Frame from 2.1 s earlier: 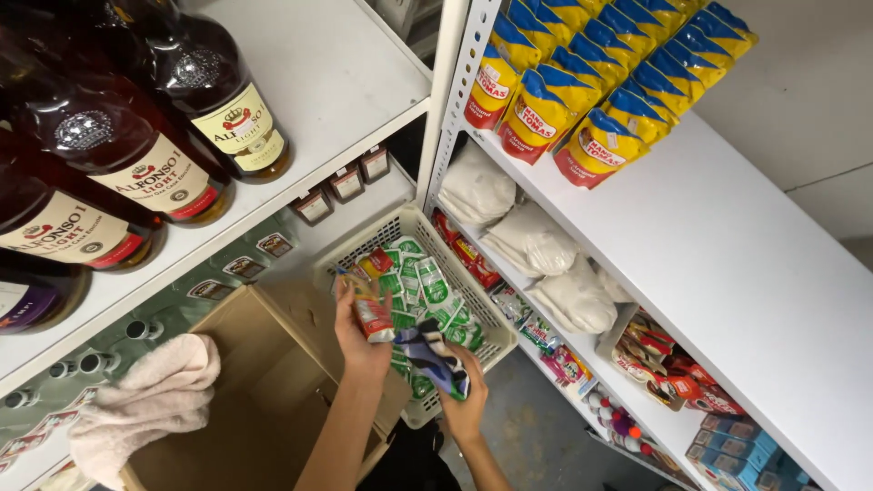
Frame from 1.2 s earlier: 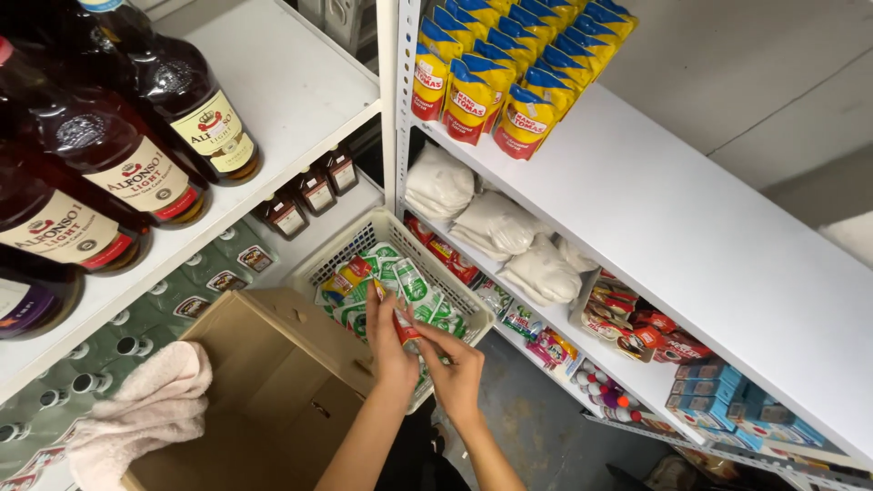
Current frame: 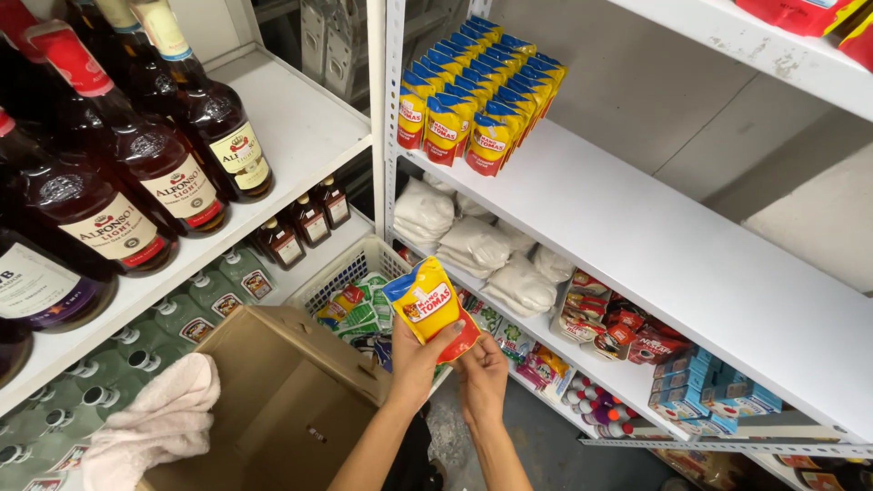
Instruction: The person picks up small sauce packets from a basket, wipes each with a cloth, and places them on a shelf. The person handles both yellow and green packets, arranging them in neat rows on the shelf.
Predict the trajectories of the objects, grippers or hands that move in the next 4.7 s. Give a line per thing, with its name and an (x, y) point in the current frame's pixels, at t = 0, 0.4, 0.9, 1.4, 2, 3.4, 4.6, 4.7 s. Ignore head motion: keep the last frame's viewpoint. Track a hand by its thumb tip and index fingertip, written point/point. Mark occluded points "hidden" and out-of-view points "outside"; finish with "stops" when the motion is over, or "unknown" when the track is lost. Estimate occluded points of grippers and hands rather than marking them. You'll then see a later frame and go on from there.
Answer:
yellow Mang Tomas sauce packet: (431, 308) (442, 301) (461, 244) (495, 168) (490, 166) stops
left hand: (455, 325)/(435, 289) (447, 283)/(449, 273) (482, 215)/(488, 193) (494, 141)/(496, 115) (466, 195)/(472, 185) (468, 205)/(474, 186) stops
right hand: (461, 341)/(461, 330) (451, 338)/(454, 310) (454, 276)/(460, 255) (486, 197)/(496, 189) (481, 183)/(498, 179) (486, 182)/(496, 178) stops

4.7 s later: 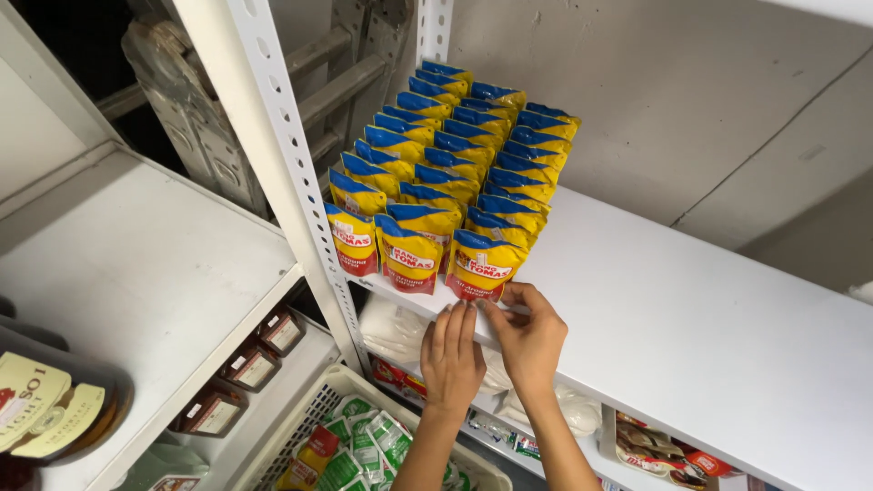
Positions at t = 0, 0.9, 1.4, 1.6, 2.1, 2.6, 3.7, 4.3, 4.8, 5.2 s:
yellow Mang Tomas sauce packet: (482, 267) (480, 268) (480, 273) (479, 310) stops
yellow Mang Tomas sauce packet: (310, 460) (310, 460) (310, 460) (310, 460) (310, 460) (301, 453) outside outside outside outside
left hand: (465, 337)/(467, 307) (467, 346)/(466, 305) (473, 353)/(464, 307) (469, 360)/(460, 317) (385, 462)/(372, 422) (327, 482)/(307, 443) outside/(419, 477) outside outside outside
right hand: (486, 300)/(502, 289) (484, 304)/(505, 291) (484, 305)/(506, 292) (485, 307)/(514, 294) (419, 454)/(418, 447) outside/(373, 483) outside/(520, 479) outside outside outside

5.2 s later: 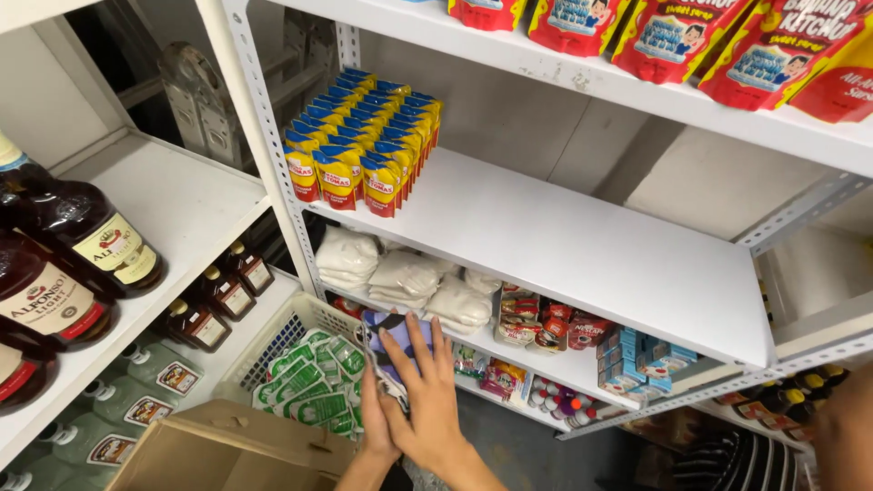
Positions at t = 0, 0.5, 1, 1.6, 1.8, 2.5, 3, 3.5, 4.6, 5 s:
purple patterned cloth: (400, 348) (404, 403) (433, 432) (427, 407) (424, 413) (409, 380) (401, 427) (385, 380) (361, 387) (361, 387)
yellow Mang Tomas sauce packet: (372, 352) (381, 354) (400, 374) (405, 387) (396, 371) (387, 372) (351, 360) (301, 360) (362, 287) (370, 204)
left hand: (367, 361)/(392, 334) (371, 360)/(368, 317) (377, 350)/(388, 309) (401, 368)/(381, 332) (387, 363)/(396, 341) (355, 359)/(392, 324) (335, 352)/(344, 321) (280, 352)/(296, 321) (370, 282)/(371, 283) (380, 205)/(360, 183)
right hand: (390, 387)/(392, 330) (398, 444)/(384, 398) (443, 392)/(419, 387) (407, 423)/(422, 386) (421, 447)/(427, 388) (408, 427)/(380, 372) (416, 454)/(376, 420) (385, 393)/(365, 362) (390, 319)/(386, 312) (402, 242)/(402, 238)

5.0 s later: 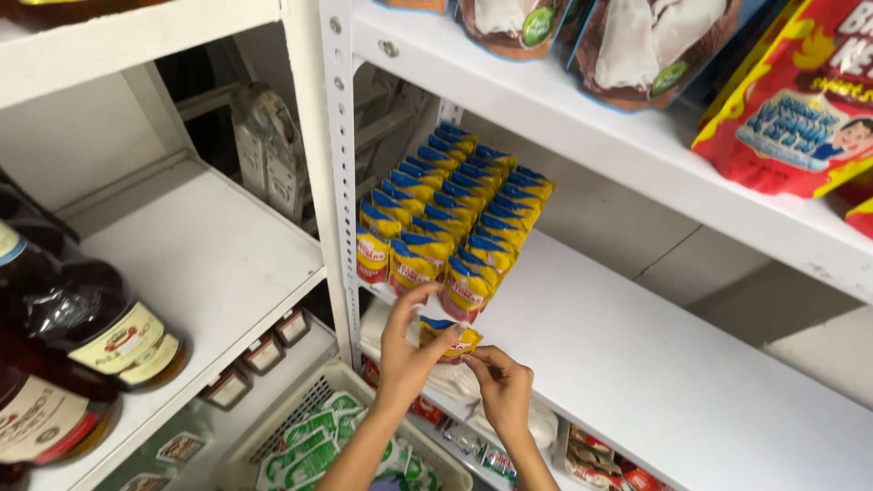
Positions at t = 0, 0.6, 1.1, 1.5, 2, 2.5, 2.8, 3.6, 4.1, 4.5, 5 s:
yellow Mang Tomas sauce packet: (449, 341) (457, 297) (459, 296) (456, 297) (457, 299) (458, 294) (461, 293) (457, 299) (460, 292) stops
left hand: (457, 328)/(435, 291) (444, 327)/(427, 312) (445, 325)/(431, 309) (445, 328)/(429, 309) (445, 332)/(428, 314) (445, 326)/(431, 313) (445, 325)/(432, 309) (448, 329)/(427, 310) (451, 325)/(433, 306) stops
right hand: (469, 357)/(469, 351) (470, 327)/(474, 321) (473, 332)/(478, 326) (472, 334)/(484, 323) (465, 335)/(483, 325) (465, 329)/(475, 324) (469, 327)/(478, 324) (467, 331)/(481, 325) (467, 329)/(476, 324) (468, 324)/(478, 320) (471, 321)/(480, 319)

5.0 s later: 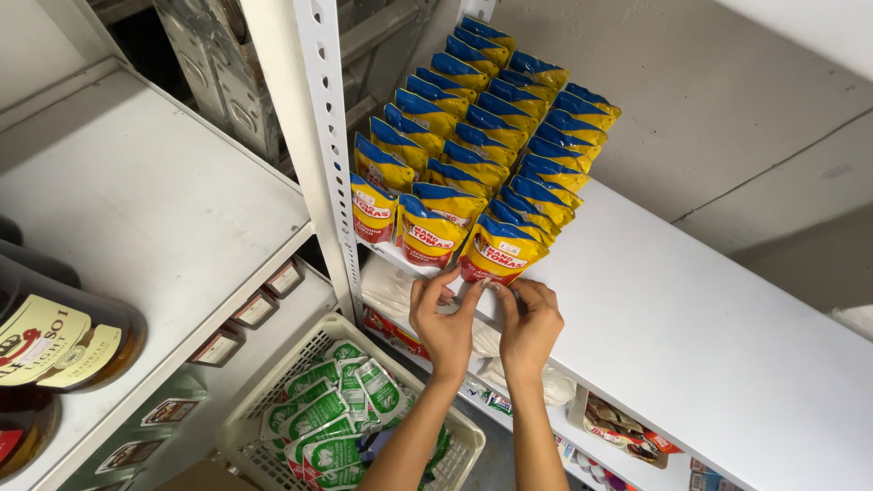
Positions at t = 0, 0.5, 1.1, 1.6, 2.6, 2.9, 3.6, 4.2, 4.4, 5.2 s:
purple patterned cloth: (382, 442) (382, 442) (382, 442) (382, 442) (403, 422) (394, 437) outside outside outside outside
green and white swan packet: (382, 390) (382, 390) (382, 390) (385, 376) (388, 364) (390, 359) (392, 443) outside outside outside
left hand: (479, 287)/(459, 269) (477, 292)/(448, 268) (470, 291)/(452, 268) (386, 339)/(389, 327) (406, 386)/(383, 379) (398, 379)/(390, 376) (388, 416)/(409, 391) outside outside outside
right hand: (500, 287)/(511, 284) (497, 291)/(508, 283) (495, 295)/(507, 285) (453, 359)/(465, 363) (402, 446)/(408, 401) (394, 470)/(406, 426) outside/(459, 453) outside outside outside

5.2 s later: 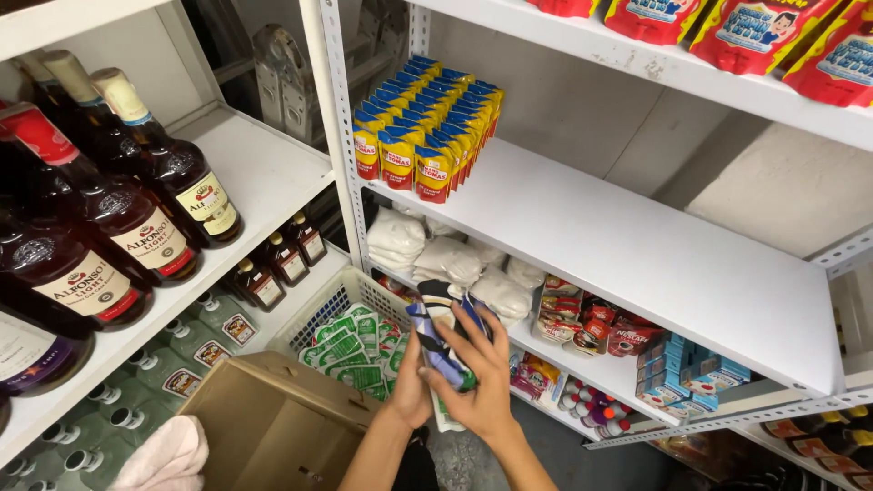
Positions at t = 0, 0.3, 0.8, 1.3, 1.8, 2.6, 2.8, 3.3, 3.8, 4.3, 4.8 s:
purple patterned cloth: (445, 336) (441, 351) (454, 416) (461, 410) (449, 398) (380, 376) (410, 367) (408, 358) (406, 350) (406, 350) hidden
green and white swan packet: (445, 402) (438, 413) (433, 343) (427, 347) (428, 332) (380, 330) (358, 333) (415, 322) (456, 334) (517, 241) (550, 138)
left hand: (412, 326)/(450, 317) (400, 327)/(453, 320) (411, 320)/(435, 287) (393, 313)/(418, 279) (411, 328)/(405, 298) (363, 341)/(380, 334) (348, 344)/(359, 331) (402, 322)/(394, 289) (481, 282)/(476, 287) (544, 209)/(536, 205) (532, 181)/(539, 173)
right hand: (430, 367)/(446, 322) (421, 392)/(424, 346) (443, 454)/(429, 417) (486, 386)/(467, 376) (440, 394)/(451, 365) (392, 395)/(375, 369) (405, 368)/(398, 353) (431, 324)/(423, 317) (470, 338)/(464, 332) (526, 253)/(523, 246) (553, 152)/(547, 147)

